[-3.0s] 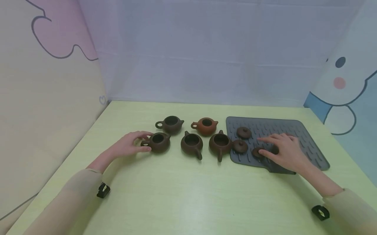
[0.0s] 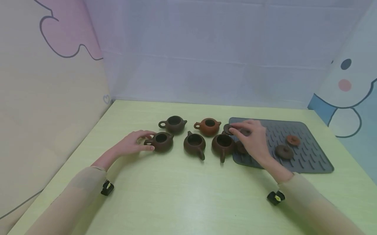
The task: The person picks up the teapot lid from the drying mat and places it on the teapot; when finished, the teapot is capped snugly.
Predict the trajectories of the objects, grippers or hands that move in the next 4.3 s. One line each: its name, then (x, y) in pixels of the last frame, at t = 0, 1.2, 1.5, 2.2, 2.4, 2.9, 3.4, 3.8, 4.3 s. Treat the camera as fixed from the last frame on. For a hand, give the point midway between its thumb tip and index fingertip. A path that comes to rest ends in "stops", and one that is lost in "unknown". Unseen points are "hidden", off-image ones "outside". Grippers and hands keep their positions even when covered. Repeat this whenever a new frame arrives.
small brown teapot lid: (229, 129) (176, 128) (166, 128) (160, 136) stops
right hand: (230, 128) (175, 126) (165, 127) (159, 133) (159, 134) (158, 136) (161, 135) (171, 136) (186, 138)

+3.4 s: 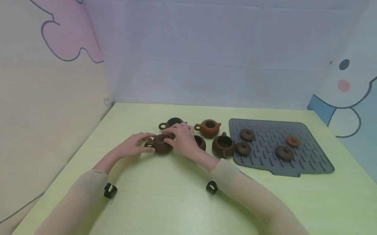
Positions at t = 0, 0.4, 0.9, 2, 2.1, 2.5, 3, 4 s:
brown teapot lid: (243, 148) (243, 148) (243, 148) (243, 148) (243, 148) (243, 148) (242, 147) (241, 136)
left hand: (155, 143) (154, 142) (160, 137) (185, 143) stops
right hand: (161, 136) (171, 137) (186, 139) (234, 141) (237, 141) (243, 141) (244, 146) (243, 135)

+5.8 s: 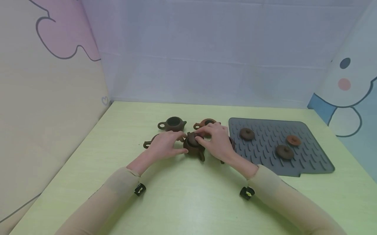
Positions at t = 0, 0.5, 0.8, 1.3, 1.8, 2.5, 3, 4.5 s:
left hand: (186, 145) (186, 145) (186, 145) (186, 145) (187, 143) (202, 138) (214, 139) (217, 142)
right hand: (194, 136) (193, 137) (193, 138) (193, 138) (204, 135) (225, 131) (243, 130) (285, 148)

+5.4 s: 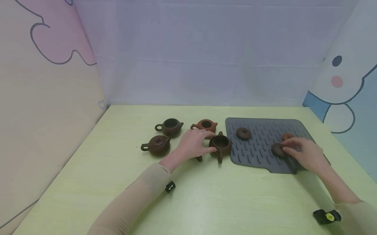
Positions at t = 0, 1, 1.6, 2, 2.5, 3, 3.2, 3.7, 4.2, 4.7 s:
large dark brown teapot lid: (279, 149) (255, 136) (237, 135) (226, 136) (220, 140) stops
left hand: (215, 143) (212, 143) (213, 143) (213, 143) (212, 143) (212, 143) (212, 142) (202, 133) (177, 123) (165, 122)
right hand: (281, 147) (258, 133) (238, 132) (228, 133) (222, 136) (221, 138) stops

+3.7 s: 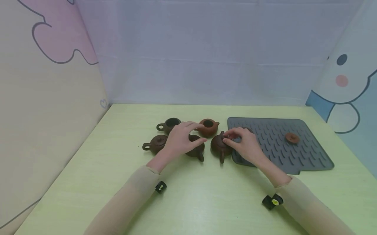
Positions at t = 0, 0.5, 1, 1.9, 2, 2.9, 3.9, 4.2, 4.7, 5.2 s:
left hand: (204, 133) (179, 123) (167, 122) (159, 124) stops
right hand: (223, 139) (223, 139) (223, 139) (223, 139) (223, 139) (229, 135) (245, 129) (247, 130) (247, 130) (246, 125)

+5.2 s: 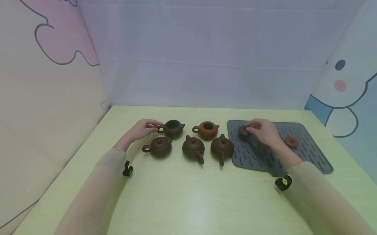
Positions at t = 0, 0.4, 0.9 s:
dark brown teapot lid: (244, 131) (232, 120) (207, 115)
right hand: (246, 127) (234, 117) (208, 112)

